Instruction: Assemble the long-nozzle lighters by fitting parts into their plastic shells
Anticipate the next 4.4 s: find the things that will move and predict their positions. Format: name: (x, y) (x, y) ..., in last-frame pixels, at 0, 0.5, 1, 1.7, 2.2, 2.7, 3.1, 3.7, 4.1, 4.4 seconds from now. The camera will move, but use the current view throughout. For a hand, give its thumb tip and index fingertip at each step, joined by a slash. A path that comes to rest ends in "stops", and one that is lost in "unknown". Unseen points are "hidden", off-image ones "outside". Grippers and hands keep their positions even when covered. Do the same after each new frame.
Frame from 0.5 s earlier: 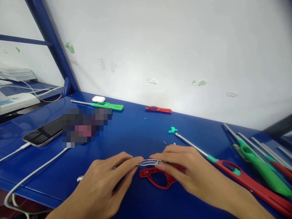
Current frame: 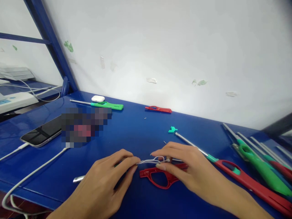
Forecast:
metal lighter nozzle with white wires: (136, 164) (134, 167) (139, 168) (141, 172) (137, 170) (137, 172) (137, 173) (140, 174) stops
left hand: (133, 167)/(143, 161) (134, 166)/(141, 169) (140, 166)/(148, 171) (136, 170)/(150, 169) (139, 171)/(146, 160) (138, 169)/(148, 171) (141, 173)/(148, 172) (134, 175)/(147, 180) (137, 173)/(151, 171) (140, 174)/(149, 179)
right hand: (156, 162)/(150, 158) (157, 162)/(152, 163) (164, 167)/(158, 171) (168, 169)/(162, 174) (170, 172)/(165, 173) (170, 173)/(156, 171) (170, 172)/(155, 169) (169, 174)/(154, 170) (169, 173)/(159, 174) (170, 173)/(159, 173)

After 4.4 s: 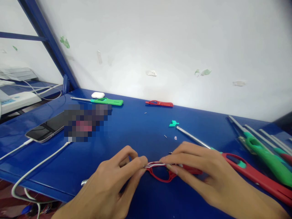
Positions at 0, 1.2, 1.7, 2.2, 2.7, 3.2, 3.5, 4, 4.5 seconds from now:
metal lighter nozzle with white wires: (141, 167) (142, 166) (141, 168) (141, 168) (133, 169) (133, 169) (131, 167) (131, 164) (130, 164)
left hand: (138, 167)/(148, 172) (141, 164)/(153, 168) (138, 166)/(152, 166) (137, 172)/(151, 165) (126, 176)/(147, 168) (125, 175)/(146, 168) (131, 171)/(144, 172) (135, 166)/(145, 170) (135, 167)/(143, 172)
right hand: (169, 166)/(157, 166) (172, 166)/(161, 168) (173, 166)/(159, 166) (173, 165)/(159, 166) (172, 166)/(159, 164) (172, 167)/(159, 167) (170, 166)/(164, 163) (180, 165)/(178, 170) (184, 167)/(175, 173)

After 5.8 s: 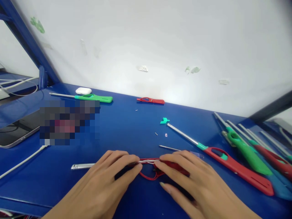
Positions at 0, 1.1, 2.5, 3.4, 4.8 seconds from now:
metal lighter nozzle with white wires: (126, 164) (86, 168) (124, 165) (126, 165) (128, 165)
red lighter shell half: (159, 168) (159, 161) (161, 170) (162, 171) (164, 172)
green plastic trigger: (165, 121) (155, 177) (155, 169) (157, 169) (157, 170)
left hand: (121, 176)/(144, 169) (137, 174)/(152, 171) (138, 161)/(149, 168) (135, 160)/(153, 162) (139, 164)/(151, 166)
right hand: (169, 190)/(156, 167) (149, 171)/(157, 164) (167, 169)/(166, 175) (167, 170)/(166, 175) (166, 157)/(162, 165)

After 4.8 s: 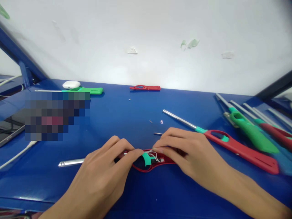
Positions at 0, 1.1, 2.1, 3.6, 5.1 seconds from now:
left hand: (130, 154)/(143, 155) (128, 155)/(141, 156) (125, 158)/(141, 158) (139, 156)/(139, 166) (139, 151)/(144, 159)
right hand: (160, 144)/(155, 153) (154, 152)/(154, 158) (155, 153)/(152, 161) (164, 165)/(164, 166) (164, 159)/(162, 167)

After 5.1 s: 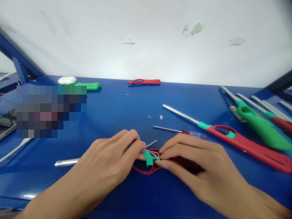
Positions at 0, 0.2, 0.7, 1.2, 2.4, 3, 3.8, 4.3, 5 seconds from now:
metal lighter nozzle with white wires: (113, 157) (113, 156) (113, 156) (113, 157) (113, 160) (113, 162) (112, 164) (112, 165) (115, 161)
left hand: (135, 149)/(141, 157) (135, 149)/(141, 157) (133, 151)/(143, 155) (135, 149)/(142, 156) (142, 154)/(144, 157) (142, 156)/(143, 157) (131, 153)/(142, 158) (134, 152)/(143, 161) (117, 159)/(144, 157)
right hand: (162, 157)/(160, 166) (162, 155)/(159, 163) (164, 155)/(161, 164) (170, 155)/(163, 160) (167, 150)/(167, 161) (167, 151)/(165, 162) (160, 159)/(167, 165) (162, 158)/(165, 169) (170, 160)/(159, 168)

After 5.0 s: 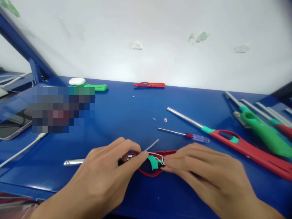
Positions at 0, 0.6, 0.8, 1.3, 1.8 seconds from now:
metal lighter nozzle with white wires: (123, 159) (124, 159) (124, 159) (124, 157) (114, 157)
left hand: (124, 157)/(149, 156) (127, 157)/(146, 162) (138, 164)/(148, 166) (132, 169)/(146, 152) (112, 161)/(132, 156)
right hand: (175, 161)/(164, 167) (172, 166)/(163, 170) (171, 172)/(164, 169) (173, 170)/(167, 166) (162, 188)/(145, 159)

